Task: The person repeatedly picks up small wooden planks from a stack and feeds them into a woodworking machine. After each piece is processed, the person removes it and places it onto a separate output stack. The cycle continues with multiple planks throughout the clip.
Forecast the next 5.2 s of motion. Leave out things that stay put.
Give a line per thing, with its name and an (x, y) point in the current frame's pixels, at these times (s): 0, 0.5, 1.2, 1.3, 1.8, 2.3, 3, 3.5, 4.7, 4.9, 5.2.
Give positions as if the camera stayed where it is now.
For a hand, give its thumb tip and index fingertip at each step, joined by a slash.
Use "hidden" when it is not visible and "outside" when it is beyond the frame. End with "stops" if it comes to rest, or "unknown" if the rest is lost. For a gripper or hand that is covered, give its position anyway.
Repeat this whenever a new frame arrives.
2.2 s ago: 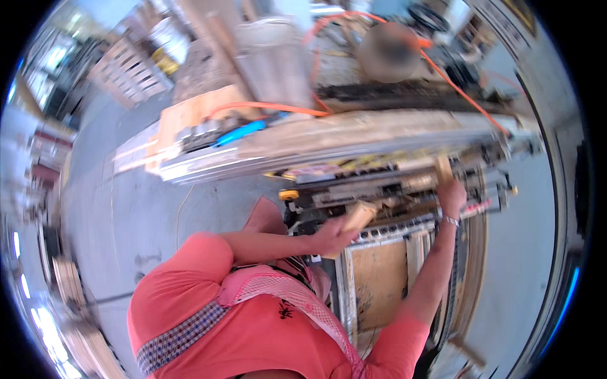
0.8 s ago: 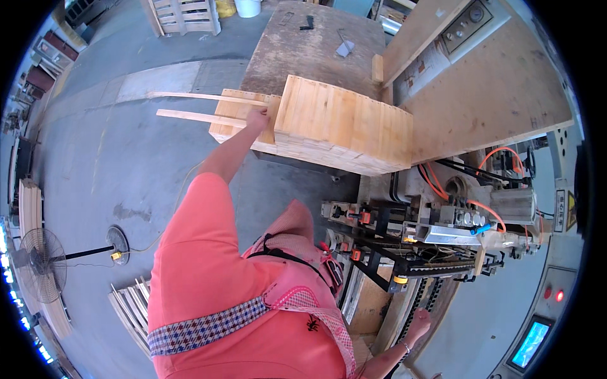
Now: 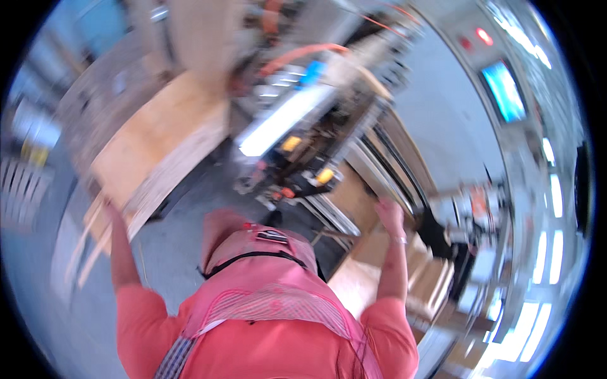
small light wooden plank: (374, 83) (374, 83) (374, 83) (374, 83) (378, 91) (382, 98) (352, 138) (348, 139) stops
small light wooden plank: hidden (418, 258) (419, 207) (410, 172) (368, 85) (381, 97) (372, 87) (363, 85) stops
left hand: (114, 193)/(112, 191) (119, 184)/(109, 174) (274, 195)/(277, 184) (296, 190)/(301, 182) (330, 175)/(332, 169) (353, 147)/(350, 140) (350, 140)/(350, 140) (346, 140)/(347, 143) stops
right hand: (378, 206)/(382, 205) (420, 254)/(427, 261) (415, 218)/(419, 223) (408, 186)/(414, 188) (370, 92)/(375, 90) (384, 112)/(387, 108) (375, 98)/(380, 95) (368, 94)/(372, 91) (366, 92)/(371, 91) stops

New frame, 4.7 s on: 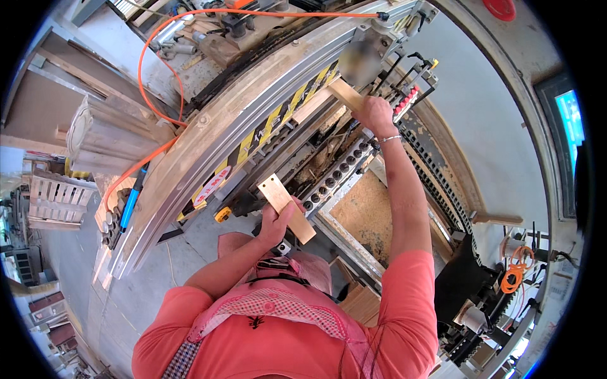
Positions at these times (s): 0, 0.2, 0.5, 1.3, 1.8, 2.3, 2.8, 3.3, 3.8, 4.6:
left hand: (290, 205)/(297, 204) (291, 206)/(297, 204) (290, 205)/(297, 205) (291, 206)/(298, 205) (288, 207)/(297, 206) (291, 208)/(299, 213) (303, 209)/(309, 203) (297, 208)/(305, 207) (294, 207)/(302, 207) (292, 206)/(300, 207)

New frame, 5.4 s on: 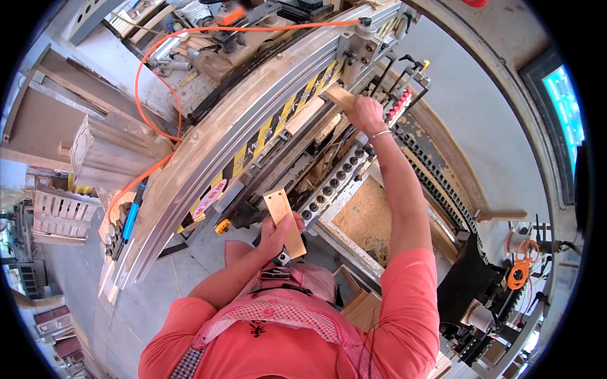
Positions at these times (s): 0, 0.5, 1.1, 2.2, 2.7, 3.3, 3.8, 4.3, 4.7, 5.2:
small light wooden plank: (285, 224) (284, 224) (259, 245) (137, 239) hidden hidden hidden hidden hidden hidden
small light wooden plank: (345, 100) (344, 99) (347, 102) (349, 117) (349, 117) (349, 117) (349, 117) (349, 117) (349, 129) (349, 144)
small light wooden plank: hidden hidden hidden hidden hidden (389, 347) (396, 352) (387, 163) (350, 101) (350, 138)
left hand: (288, 217)/(298, 217) (287, 217)/(296, 218) (253, 241)/(264, 230) (133, 241)/(135, 239) (138, 239)/(139, 234) (90, 241)/(85, 235) (179, 271)/(178, 263) (257, 256)/(263, 252) (265, 251)/(270, 246) (312, 198)/(315, 183)
right hand: (353, 113)/(359, 110) (352, 112)/(356, 108) (351, 109)/(359, 105) (363, 230)/(367, 226) (355, 266)/(363, 264) (398, 339)/(406, 346) (395, 348)/(402, 358) (389, 184)/(401, 180) (353, 115)/(363, 114) (358, 162)/(366, 155)

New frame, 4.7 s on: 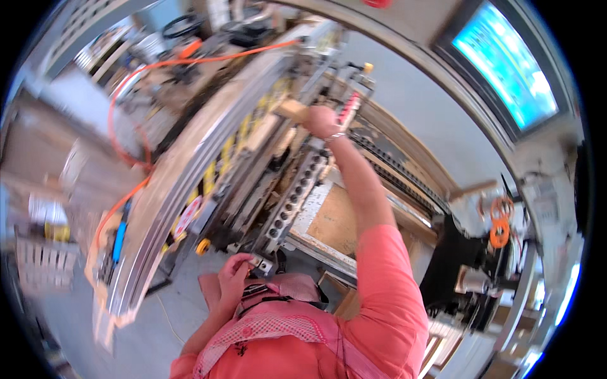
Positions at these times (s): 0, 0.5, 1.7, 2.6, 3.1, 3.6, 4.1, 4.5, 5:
small light wooden plank: (299, 135) (301, 148) (252, 228) (253, 225) stops
small light wooden plank: (298, 112) (303, 144) (300, 115) (296, 112) stops
left hand: (246, 263)/(250, 257) (278, 204)/(279, 191) (262, 234)/(269, 228) (264, 232)/(270, 226) (262, 232)/(268, 225) (259, 226)/(270, 222) stops
right hand: (303, 124)/(312, 121) (314, 164)/(320, 156) (306, 128)/(314, 120) (299, 123)/(310, 117) (296, 121)/(305, 116) (295, 121)/(306, 113) (301, 123)/(308, 114) (297, 123)/(307, 115) (296, 122)/(305, 115)

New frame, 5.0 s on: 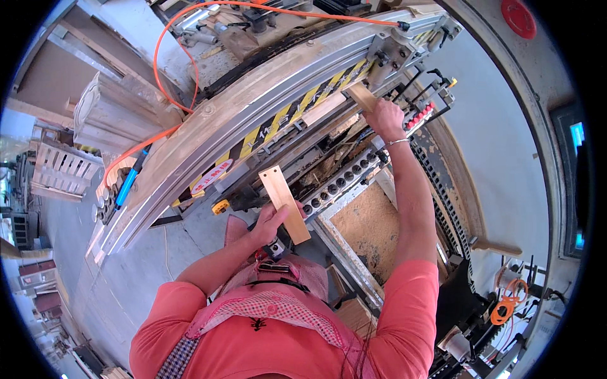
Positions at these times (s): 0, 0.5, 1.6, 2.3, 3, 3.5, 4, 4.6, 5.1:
small light wooden plank: (285, 205) (291, 208) (300, 208) (292, 206) stops
left hand: (287, 206)/(300, 206) (298, 214)/(299, 219) (307, 216)/(308, 219) (298, 211)/(303, 216) stops

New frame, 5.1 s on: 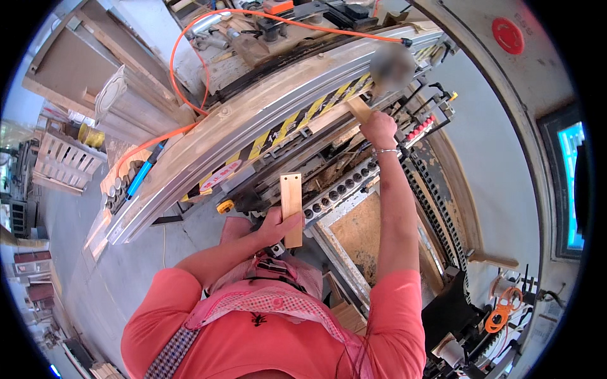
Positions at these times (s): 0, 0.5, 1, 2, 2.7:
small light wooden plank: (292, 210) (292, 210) (304, 206) (130, 200) hidden
small light wooden plank: (364, 115) (364, 114) (369, 115) (353, 130) (353, 130)
left hand: (299, 216)/(302, 221) (299, 215)/(301, 221) (309, 219)/(309, 218) (125, 200)/(128, 200) (140, 200)/(134, 198)
right hand: (366, 125)/(373, 122) (368, 123)/(373, 121) (367, 120)/(376, 119) (261, 253)/(261, 244) (210, 295)/(211, 285)

